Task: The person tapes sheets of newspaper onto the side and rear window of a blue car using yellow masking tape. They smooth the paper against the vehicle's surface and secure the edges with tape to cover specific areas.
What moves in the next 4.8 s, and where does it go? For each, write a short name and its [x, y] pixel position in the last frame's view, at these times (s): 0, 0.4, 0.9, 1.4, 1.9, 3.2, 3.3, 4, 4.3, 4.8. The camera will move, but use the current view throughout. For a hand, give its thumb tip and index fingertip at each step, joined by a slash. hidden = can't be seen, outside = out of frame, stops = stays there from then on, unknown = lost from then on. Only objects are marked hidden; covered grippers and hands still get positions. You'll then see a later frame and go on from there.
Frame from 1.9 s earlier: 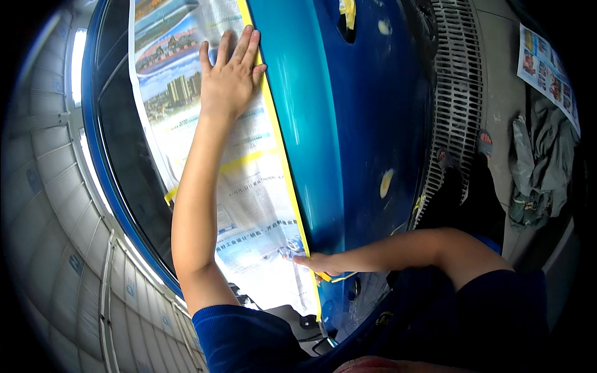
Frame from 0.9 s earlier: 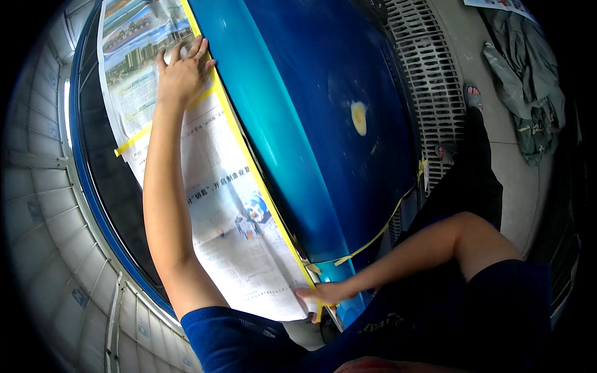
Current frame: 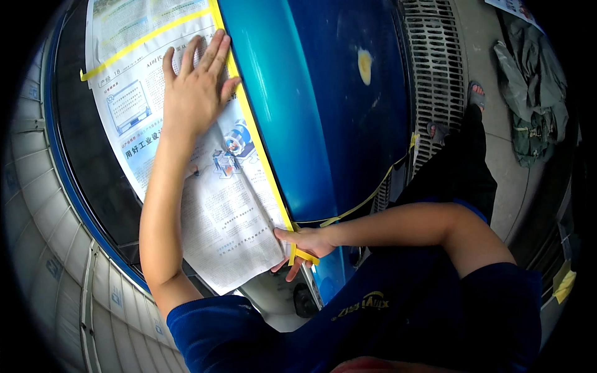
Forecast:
large joined newspaper sheet with yellow taped edge: [159, 79] [164, 91] [180, 114] [198, 131] [202, 83] [158, 45] [162, 44] outside outside outside
roll of yellow masking tape: [306, 256] [305, 258] [308, 260] [275, 297] outside hidden hidden hidden hidden hidden
left hand: [234, 74]/[229, 36] [263, 146]/[248, 102] [285, 202]/[272, 165] [300, 233]/[287, 201] [305, 237]/[268, 231] [201, 1]/[145, 26] outside outside outside unknown
right hand: [274, 228]/[271, 256] [275, 227]/[269, 257] [279, 232]/[280, 257] [303, 303]/[316, 306] outside unknown

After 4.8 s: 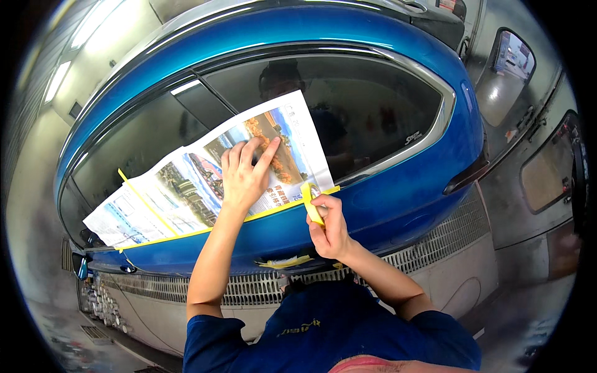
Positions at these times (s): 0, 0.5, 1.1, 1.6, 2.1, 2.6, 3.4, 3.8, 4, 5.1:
large joined newspaper sheet with yellow taped edge: [201, 191] [193, 185] [197, 184] [202, 185] [210, 182] [205, 187] [185, 195] [184, 200] [185, 199] [182, 203]
roll of yellow masking tape: [312, 204] [304, 174] [296, 157] [365, 170] [361, 169] [364, 168] [330, 194] [278, 184] [261, 177] [248, 173]
left hand: [261, 159]/[276, 140] [290, 177]/[288, 156] [271, 126]/[267, 126] [257, 94]/[247, 97] [303, 133]/[268, 107] [328, 166]/[310, 126] [297, 189]/[302, 158] [186, 172]/[177, 130] [184, 159]/[179, 140] [193, 172]/[191, 131]
right hand: [310, 221]/[312, 202] [303, 189]/[309, 168] [290, 186]/[310, 143] [345, 180]/[342, 158] [336, 170]/[344, 141] [341, 165]/[349, 156] [318, 201]/[327, 186] [228, 205]/[250, 161] [211, 200]/[230, 158] [211, 198]/[215, 161]

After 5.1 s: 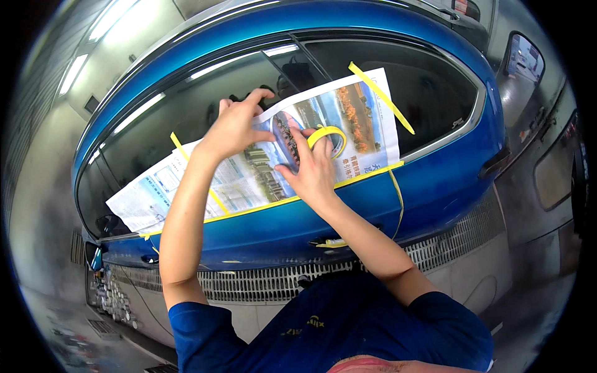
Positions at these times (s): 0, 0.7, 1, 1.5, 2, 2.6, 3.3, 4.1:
roll of yellow masking tape: [326, 143] [315, 151] [313, 152] [304, 157] [284, 163] [283, 160] [291, 186] [306, 209]
left hand: [270, 137]/[272, 96] [262, 123]/[265, 115] [263, 125]/[259, 119] [270, 132]/[269, 112] [269, 145]/[269, 131] [266, 116]/[265, 113] [266, 109]/[245, 96] [290, 166]/[279, 129]
right hand: [281, 169]/[295, 127] [294, 162]/[279, 143] [294, 161]/[280, 144] [280, 178]/[269, 161] [282, 177]/[288, 163] [283, 177]/[305, 146] [289, 172]/[286, 158] [302, 202]/[302, 202]

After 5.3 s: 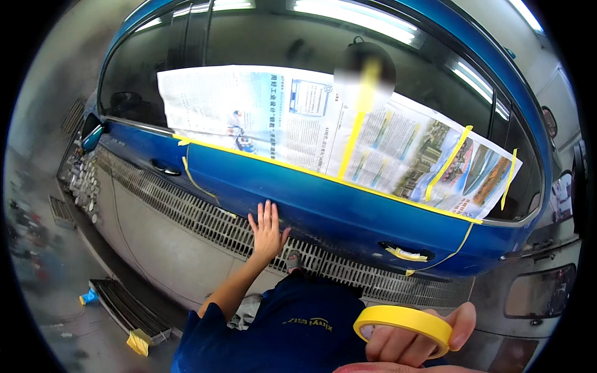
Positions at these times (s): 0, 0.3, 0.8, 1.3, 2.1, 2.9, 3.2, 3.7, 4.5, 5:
roll of yellow masking tape: [403, 330] [409, 350] outside [179, 130] [192, 52] [209, 51] [163, 142] [239, 256] [222, 275] [303, 253]
left hand: [287, 230]/[270, 206] [258, 255]/[237, 235] [240, 148]/[207, 137] [192, 118]/[180, 97] [161, 88]/[162, 91] [222, 97]/[202, 60] [217, 97]/[201, 60] [187, 162]/[186, 155] [226, 261]/[229, 259] [366, 209]/[369, 209]
right hand: [464, 353]/[467, 337] outside/[464, 354] outside [175, 146]/[172, 120] [187, 79]/[180, 65] [201, 70]/[197, 63] [153, 169]/[150, 156] [233, 255]/[245, 243] [209, 271]/[236, 265] [298, 241]/[333, 246]

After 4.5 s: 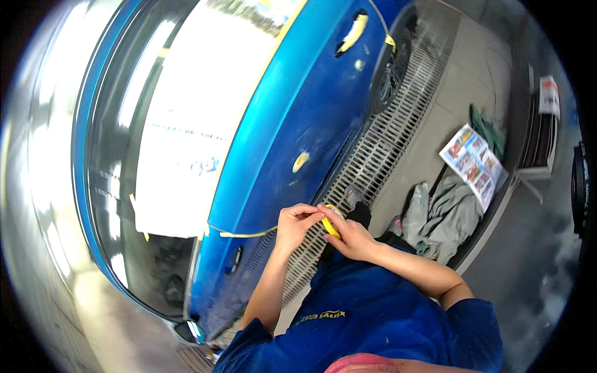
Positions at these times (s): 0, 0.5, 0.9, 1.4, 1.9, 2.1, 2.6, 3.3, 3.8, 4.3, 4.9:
roll of yellow masking tape: [331, 223] [318, 124] [317, 87] [301, 77] [288, 65] [287, 63] [285, 59] [283, 56] [278, 59] [278, 57] hidden
left hand: [320, 215]/[319, 211] [281, 58]/[280, 54] [279, 24]/[278, 23] outside outside outside outside outside outside outside outside
right hand: [325, 237]/[322, 203] [302, 126]/[318, 93] [303, 97]/[318, 74] [292, 85]/[295, 64] [289, 69]/[283, 56] [285, 69]/[284, 52] [283, 69]/[286, 50] [284, 66]/[285, 49] [277, 63]/[279, 51] [278, 66]/[282, 50] [286, 68]/[293, 47]

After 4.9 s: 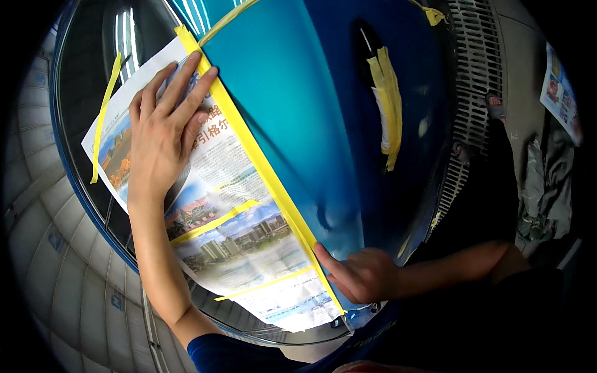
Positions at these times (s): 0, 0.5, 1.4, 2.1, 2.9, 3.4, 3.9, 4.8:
roll of yellow masking tape: hidden hidden hidden hidden [339, 292] [332, 272] [332, 272] [328, 275]
left hand: [203, 107]/[214, 72] [214, 124]/[227, 91] [257, 201]/[267, 163] [278, 230]/[282, 196] [277, 235]/[290, 213] [282, 238]/[292, 217] [289, 248]/[299, 231] [293, 261]/[309, 248]
right hand: [331, 276]/[319, 246] [314, 257]/[305, 222] [311, 255]/[301, 220] [309, 251]/[300, 218] [339, 295]/[335, 274] [332, 282]/[320, 263] stops

